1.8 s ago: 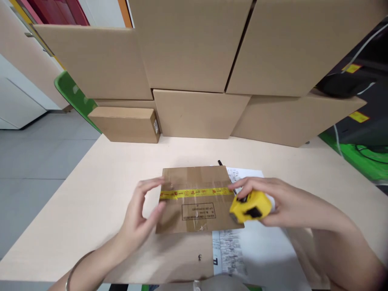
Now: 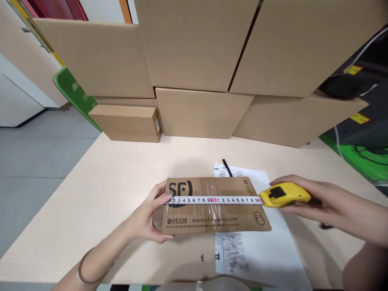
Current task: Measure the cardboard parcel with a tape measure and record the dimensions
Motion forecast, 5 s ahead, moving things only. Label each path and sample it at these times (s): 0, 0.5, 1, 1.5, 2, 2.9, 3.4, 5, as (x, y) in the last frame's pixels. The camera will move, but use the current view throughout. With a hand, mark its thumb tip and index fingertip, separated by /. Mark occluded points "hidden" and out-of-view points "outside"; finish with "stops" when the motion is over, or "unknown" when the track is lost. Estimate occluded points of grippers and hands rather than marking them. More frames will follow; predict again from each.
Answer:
cardboard parcel with yellow tape: (217, 205) (215, 210) (207, 211) (199, 213) (198, 214) (201, 214) stops
yellow tape measure: hidden (181, 197) (209, 215) (207, 219) stops
black pen: (229, 170) (229, 170) (229, 170) (229, 170) (235, 166) (259, 171) (258, 177) (257, 182)
left hand: (171, 241)/(171, 197) (169, 240)/(156, 182) unknown

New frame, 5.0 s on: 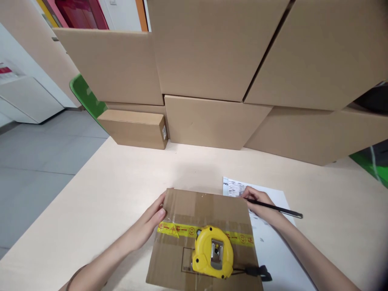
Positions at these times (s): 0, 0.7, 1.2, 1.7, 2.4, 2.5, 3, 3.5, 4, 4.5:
yellow tape measure: (213, 252) (213, 252) (210, 241) (208, 242) (181, 216) (164, 217) (191, 220) (200, 211) (171, 211) (184, 218)
black pen: (273, 207) (243, 192) (245, 202) stops
left hand: (162, 207)/(171, 189) (164, 206)/(172, 188) (166, 203)/(174, 194) (166, 206)/(176, 189) (150, 198)/(175, 198) (148, 196)/(174, 200) (149, 200)/(176, 197) stops
right hand: (239, 202)/(246, 204) (240, 198)/(257, 215) (201, 251)/(199, 197) (201, 261)/(205, 224) (161, 235)/(165, 210) (151, 232)/(151, 213) (177, 230)/(177, 213) (186, 220)/(190, 201) (156, 228)/(159, 205) (173, 230)/(169, 215)

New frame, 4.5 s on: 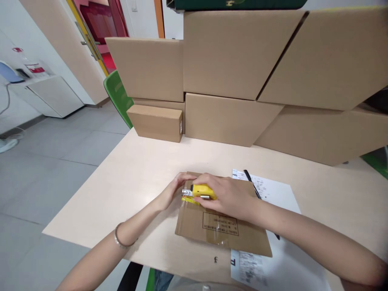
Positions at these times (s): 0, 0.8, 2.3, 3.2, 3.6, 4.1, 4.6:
yellow tape measure: (204, 192) (278, 203) (240, 242) (234, 221) (234, 195) (234, 166) (231, 164)
left hand: (177, 176)/(195, 179) (184, 184)/(194, 178) (208, 226)/(217, 216) (226, 270)/(234, 265) (232, 274)/(247, 251) (231, 271)/(245, 248) (231, 266)/(244, 246)
right hand: (196, 198)/(193, 187) (269, 208)/(271, 195) (258, 288)/(234, 230) (249, 248)/(225, 206) (244, 214)/(224, 182) (237, 170)/(229, 154) (232, 165)/(227, 150)

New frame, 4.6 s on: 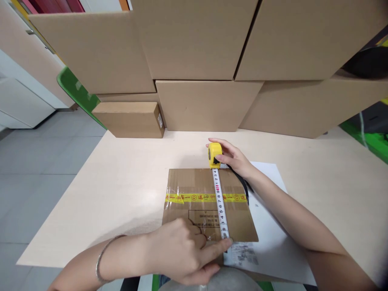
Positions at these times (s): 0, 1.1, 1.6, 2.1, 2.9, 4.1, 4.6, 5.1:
cardboard parcel with yellow tape: (208, 205) (208, 204) (207, 205) (206, 208) (212, 197) (213, 196) (213, 198) (202, 216)
yellow tape measure: (215, 154) (221, 204) (240, 203) (251, 181) (198, 177) (291, 182) (182, 185) (217, 201)
left hand: (217, 265)/(230, 240) (215, 263)/(229, 246) (194, 212)/(195, 212) unknown
right hand: (213, 157)/(207, 141) (226, 235)/(207, 194) (230, 212)/(242, 198) (239, 181)/(253, 182) (189, 196)/(198, 177) (289, 195)/(282, 180) (186, 194)/(177, 180) (206, 214)/(211, 192)

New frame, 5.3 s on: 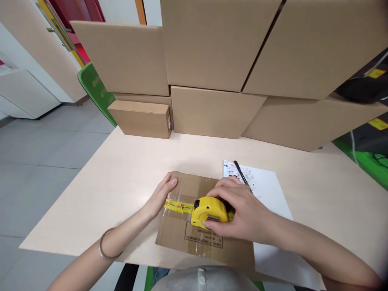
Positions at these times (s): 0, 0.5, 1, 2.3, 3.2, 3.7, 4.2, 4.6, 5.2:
cardboard parcel with yellow tape: (206, 219) (205, 210) stops
black pen: (243, 176) (243, 176) (285, 167) (272, 177) (271, 179) (272, 180) (271, 180) (272, 182) (247, 179)
left hand: (175, 177)/(182, 176) (173, 174)/(182, 173) (174, 174)/(181, 175) (174, 175)/(182, 178) (174, 175)/(182, 178) (174, 175)/(183, 177) (175, 175)/(183, 176) (175, 174)/(182, 177) (167, 180)/(175, 167)
right hand: (205, 219)/(209, 205) (248, 177)/(259, 185) (253, 176)/(261, 182) (242, 182)/(251, 184) (242, 183)/(251, 186) (242, 182)/(251, 186) (242, 182)/(251, 186) (242, 183)/(252, 186) (243, 183)/(257, 195)

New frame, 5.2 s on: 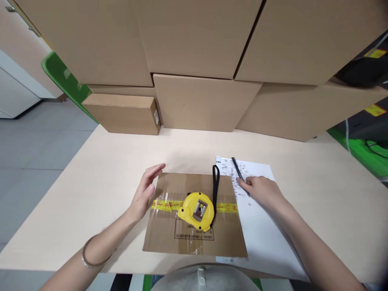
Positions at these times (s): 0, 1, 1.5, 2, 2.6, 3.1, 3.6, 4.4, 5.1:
yellow tape measure: (197, 211) (186, 192) (158, 198) (230, 197) (252, 201) (180, 195) (218, 244) (207, 159) (266, 202)
black pen: (240, 175) (223, 188) stops
left hand: (153, 184)/(162, 168) (145, 182)/(173, 181) (141, 176)/(168, 179) (160, 199)/(173, 180) (160, 195)/(173, 180) (150, 191)/(172, 178) (193, 246)/(202, 219) outside/(220, 250) (153, 190)/(158, 175)
right hand: (237, 179)/(251, 191) (180, 210)/(182, 179) (150, 214)/(139, 192) (223, 210)/(220, 196) (240, 213)/(237, 199) (183, 213)/(171, 193) (228, 248)/(207, 248) (214, 162)/(199, 157) (261, 212)/(259, 195)

